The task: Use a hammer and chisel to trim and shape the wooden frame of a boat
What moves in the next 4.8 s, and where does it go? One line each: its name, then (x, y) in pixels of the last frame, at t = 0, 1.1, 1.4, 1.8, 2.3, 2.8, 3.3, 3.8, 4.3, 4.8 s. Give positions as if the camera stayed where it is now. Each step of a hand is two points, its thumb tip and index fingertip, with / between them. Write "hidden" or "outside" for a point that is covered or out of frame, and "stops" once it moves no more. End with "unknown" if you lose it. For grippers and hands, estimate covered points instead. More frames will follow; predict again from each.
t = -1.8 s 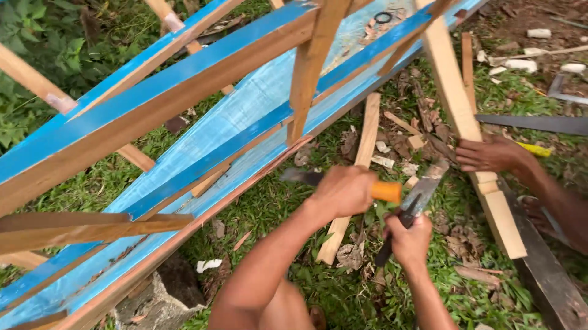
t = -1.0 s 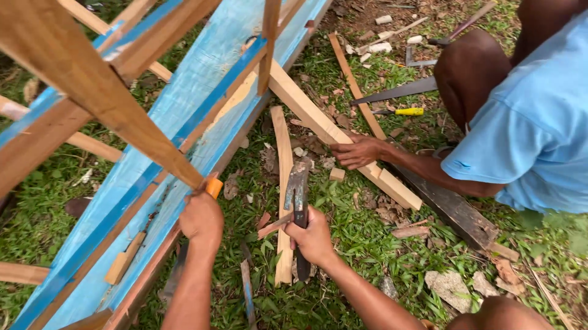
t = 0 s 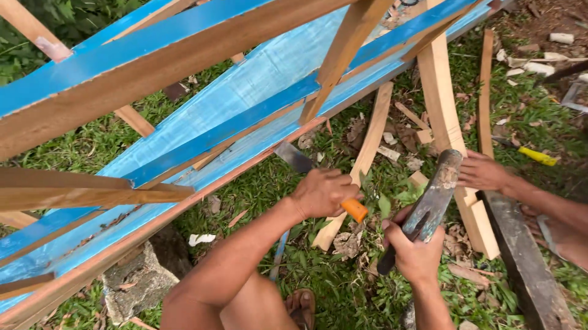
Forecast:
chisel with orange handle: (322, 182) (321, 182) (305, 188) (326, 171) (353, 139) (337, 137) (335, 141) (343, 142) (336, 138) (329, 138)
claw hammer with black handle: (424, 211) (377, 219) (410, 259) (381, 213) (449, 219) (415, 191) (424, 198) (426, 199) (447, 215) (437, 211)
left hand: (353, 200)/(354, 195) (337, 203)/(341, 199) (324, 206)/(329, 202) (343, 190)/(344, 194) (368, 129)/(371, 124) (369, 127)/(362, 123) (360, 128)/(353, 126) (366, 131)/(363, 129) (359, 125)/(355, 124) (357, 125)/(349, 127)
right hand: (384, 222)/(392, 224) (359, 236)/(368, 234) (384, 244)/(383, 247) (365, 232)/(367, 234) (390, 216)/(404, 220) (394, 217)/(390, 202) (404, 217)/(407, 192) (407, 214)/(409, 190) (423, 212)/(419, 199) (425, 212)/(424, 196)

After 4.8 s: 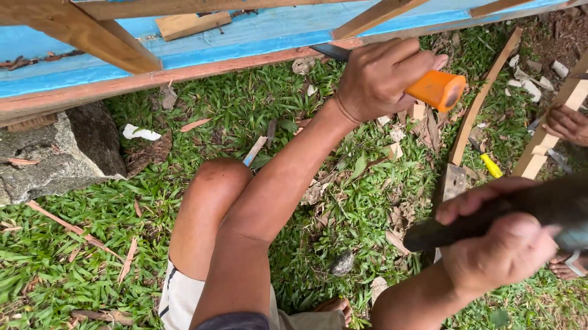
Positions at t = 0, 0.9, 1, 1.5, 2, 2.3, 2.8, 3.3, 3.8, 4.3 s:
chisel with orange handle: (391, 72) (375, 65) (375, 68) (377, 84) (367, 83) (358, 79) (365, 86) (357, 77) (349, 78) (409, 75)
claw hammer with black handle: (519, 215) (519, 213) (512, 219) (459, 167) (470, 171) (418, 128) (448, 148) (500, 227) (400, 130) (530, 189)
left hand: (439, 70)/(430, 67) (420, 54)/(400, 57) (419, 63)/(402, 63) (424, 86)/(406, 86) (414, 76)/(389, 87) (406, 64)/(382, 83) (409, 84)/(394, 90) (402, 67)/(378, 82) (401, 71)/(379, 89) (459, 69)/(436, 77)
right hand: (521, 217)/(493, 189) (471, 192)/(468, 188) (446, 188)/(472, 179) (431, 183)/(426, 189) (427, 192)/(432, 184) (395, 161)/(408, 162) (415, 167)/(409, 172) (430, 213)/(434, 197) (373, 160)/(395, 160) (485, 204)/(478, 188)

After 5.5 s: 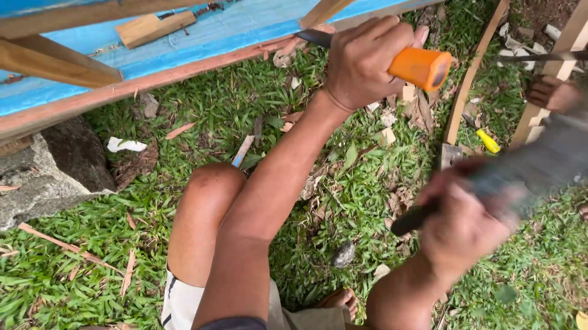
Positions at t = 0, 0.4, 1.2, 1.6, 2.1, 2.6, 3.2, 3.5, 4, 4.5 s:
chisel with orange handle: (379, 55) (361, 54) (371, 41) (365, 50) (358, 65) (354, 57) (393, 55) (395, 48) (389, 47) (386, 50)
claw hammer with black handle: (505, 174) (427, 105) (432, 126) (422, 104) (519, 190) (529, 224) (525, 162) (516, 181) (513, 165) (534, 194)
left hand: (424, 36)/(398, 52) (417, 43)/(391, 58) (414, 15)/(389, 34) (405, 33)/(381, 57) (401, 51)/(381, 68) (390, 45)/(376, 58) (442, 45)/(419, 60) (442, 32)/(417, 47) (432, 28)/(414, 42) (429, 38)/(418, 45)
right hand: (458, 178)/(447, 182) (403, 138)/(412, 138) (422, 158)/(409, 150) (419, 140)/(424, 145) (465, 180)/(465, 164) (457, 196)/(457, 176) (483, 172)/(462, 173) (472, 185)/(467, 165) (471, 164)/(473, 160) (491, 177)/(481, 182)

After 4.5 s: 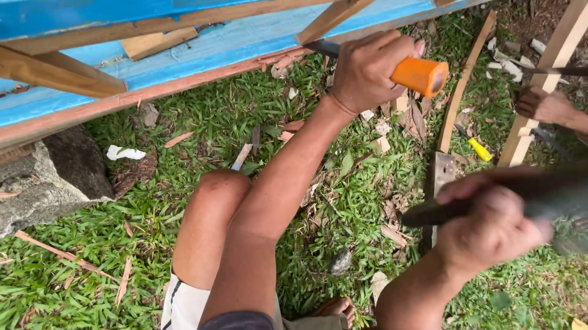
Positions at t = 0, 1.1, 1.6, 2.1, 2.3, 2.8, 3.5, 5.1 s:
chisel with orange handle: (380, 64) (380, 58) (377, 51) (359, 74) (387, 79) (373, 61) (368, 56) (366, 59)
claw hammer with black handle: (519, 197) (434, 107) (427, 102) (420, 121) (486, 151) (509, 178) (419, 103) (425, 108)
left hand: (420, 54)/(410, 59) (432, 72)/(415, 70) (404, 55)/(395, 62) (411, 65)/(393, 78) (429, 78)/(418, 84) (418, 43)/(403, 56) (411, 37)/(399, 54) (413, 55)/(396, 68)
right hand: (480, 182)/(471, 186) (404, 142)/(421, 147) (400, 138)/(411, 143) (396, 151)/(414, 158) (441, 170)/(427, 181) (457, 182)/(464, 157) (407, 159)/(413, 164) (398, 134)/(411, 137)

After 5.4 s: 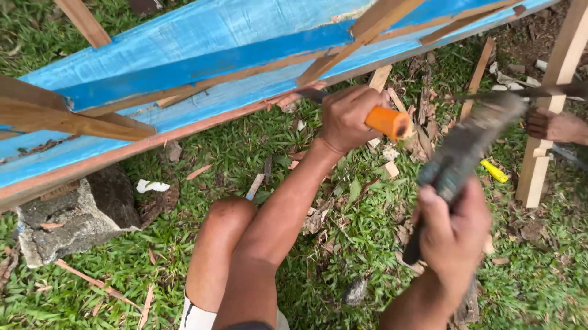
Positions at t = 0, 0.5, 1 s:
chisel with orange handle: (356, 110) (347, 123) (305, 116)
claw hammer with black handle: (455, 165) (415, 158) (358, 147)
left hand: (393, 104)/(380, 112) (381, 108)/(370, 122) (342, 101)/(329, 126)
right hand: (424, 189)/(428, 193) (395, 178)/(404, 181) (344, 183)/(364, 177)

